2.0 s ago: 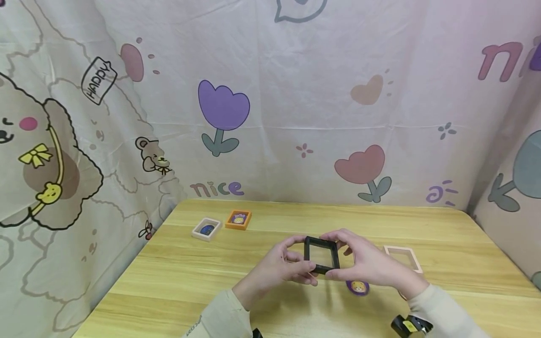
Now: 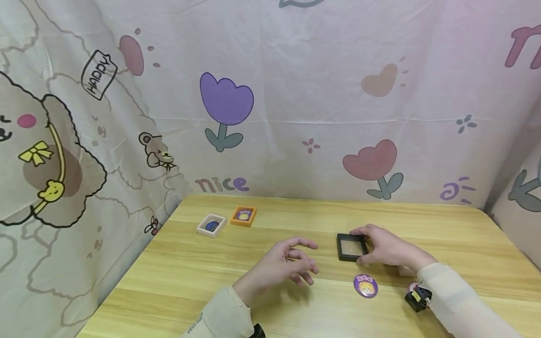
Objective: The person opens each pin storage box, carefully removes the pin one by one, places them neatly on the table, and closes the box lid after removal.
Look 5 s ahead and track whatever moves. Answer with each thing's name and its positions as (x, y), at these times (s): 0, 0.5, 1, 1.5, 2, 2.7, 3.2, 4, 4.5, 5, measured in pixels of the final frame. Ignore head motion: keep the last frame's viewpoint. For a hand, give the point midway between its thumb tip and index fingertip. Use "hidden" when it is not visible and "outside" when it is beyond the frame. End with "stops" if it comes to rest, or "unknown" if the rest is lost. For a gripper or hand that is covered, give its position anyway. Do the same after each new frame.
orange square frame box: (243, 216) (243, 216) (243, 216) (243, 216) (243, 216) (242, 215) (241, 218) (246, 230) (249, 240) (255, 252)
round purple cartoon pin: (243, 216) (243, 216) (243, 216) (243, 216) (243, 216) (242, 215) (243, 218) (247, 230) (250, 239) (256, 252)
left hand: (313, 258) (299, 250) (247, 226) (227, 228) (226, 232) (229, 231) (230, 231) (230, 235) (236, 246) (241, 259)
right hand: (350, 251) (353, 251) (328, 232) (287, 226) (259, 227) (241, 224) (241, 222) (246, 234) (250, 246) (257, 261)

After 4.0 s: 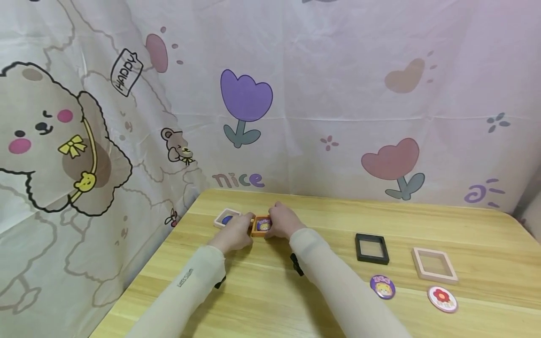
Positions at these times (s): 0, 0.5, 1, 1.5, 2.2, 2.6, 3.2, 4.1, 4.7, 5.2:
orange square frame box: (263, 225) (266, 235) (272, 248) (287, 257) (312, 251) (321, 251) (328, 251) (333, 267) (335, 277) (336, 279)
round purple cartoon pin: (264, 225) (267, 235) (273, 247) (288, 256) (311, 250) (320, 251) (328, 251) (332, 267) (336, 275) (336, 276)
left hand: (246, 230) (252, 241) (257, 254) (272, 262) (293, 249) (304, 250) (313, 249) (321, 265) (323, 273) (323, 276)
right hand: (261, 230) (266, 241) (272, 256) (289, 265) (310, 258) (319, 260) (326, 262) (324, 274) (331, 286) (333, 289)

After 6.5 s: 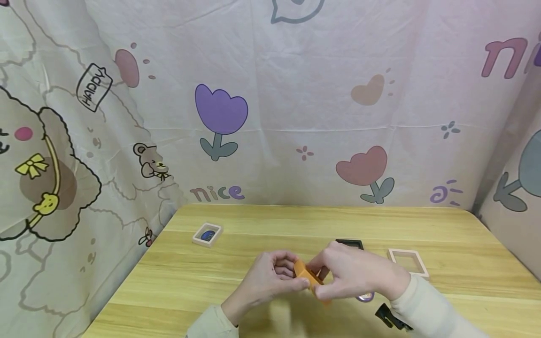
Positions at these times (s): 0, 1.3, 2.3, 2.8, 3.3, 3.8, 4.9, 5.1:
orange square frame box: (309, 279) (300, 266) (303, 251) (304, 253) (305, 253) (307, 251) (304, 247) (302, 244)
left hand: (300, 277) (291, 264) (289, 253) (289, 254) (290, 257) (293, 260) (290, 259) (288, 257)
right hand: (310, 294) (293, 259) (304, 247) (306, 244) (308, 238) (311, 235) stops

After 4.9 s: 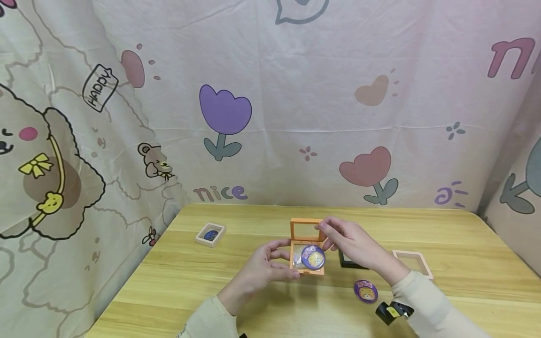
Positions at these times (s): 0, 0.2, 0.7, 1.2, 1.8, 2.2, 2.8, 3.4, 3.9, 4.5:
orange square frame box: (307, 248) (305, 245) (302, 243) (303, 243) (305, 246) (306, 246) (308, 248) (298, 243) (284, 235) (282, 232)
round purple cartoon pin: (313, 257) (311, 255) (309, 253) (308, 254) (310, 259) (310, 261) (310, 263) (313, 264) (311, 274) (306, 286)
left hand: (293, 260) (291, 258) (289, 256) (288, 256) (290, 258) (291, 260) (293, 262) (284, 255) (270, 246) (267, 242)
right hand: (314, 230) (315, 232) (315, 248) (307, 261) (306, 265) (304, 266) (302, 269) (304, 270) (304, 280) (300, 294)

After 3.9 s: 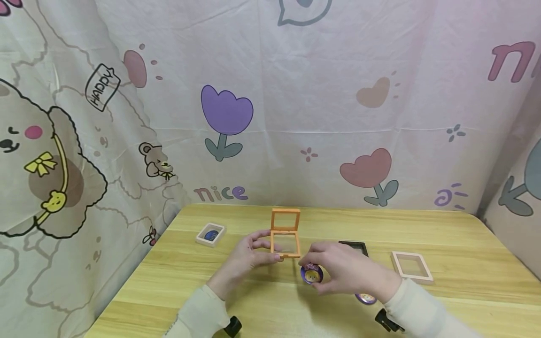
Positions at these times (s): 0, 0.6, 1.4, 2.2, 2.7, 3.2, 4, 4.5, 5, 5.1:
orange square frame box: (285, 235) (282, 232) (283, 233) (285, 234) (287, 236) (295, 240) (303, 247) (305, 250) (307, 256) (306, 256)
round purple cartoon pin: (312, 274) (307, 286) (305, 291) stops
left hand: (271, 246) (268, 242) (269, 243) (269, 245) (272, 246) (280, 251) (288, 258) (289, 261) stops
right hand: (304, 280) (300, 294) (299, 300) (295, 299) (306, 278) (316, 247) (313, 232) (314, 234) (316, 240) (316, 243)

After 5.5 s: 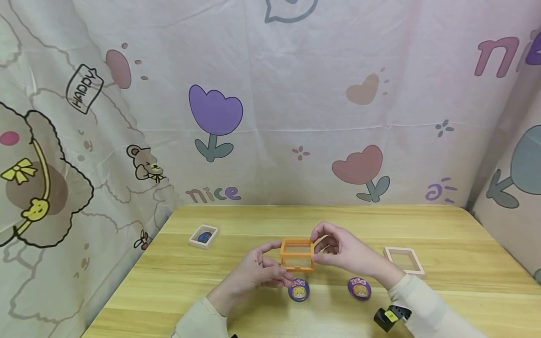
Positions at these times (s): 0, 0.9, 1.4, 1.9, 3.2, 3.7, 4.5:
right hand: (308, 253) (299, 253) (298, 254) (296, 257) (294, 254) (291, 256) (291, 259)

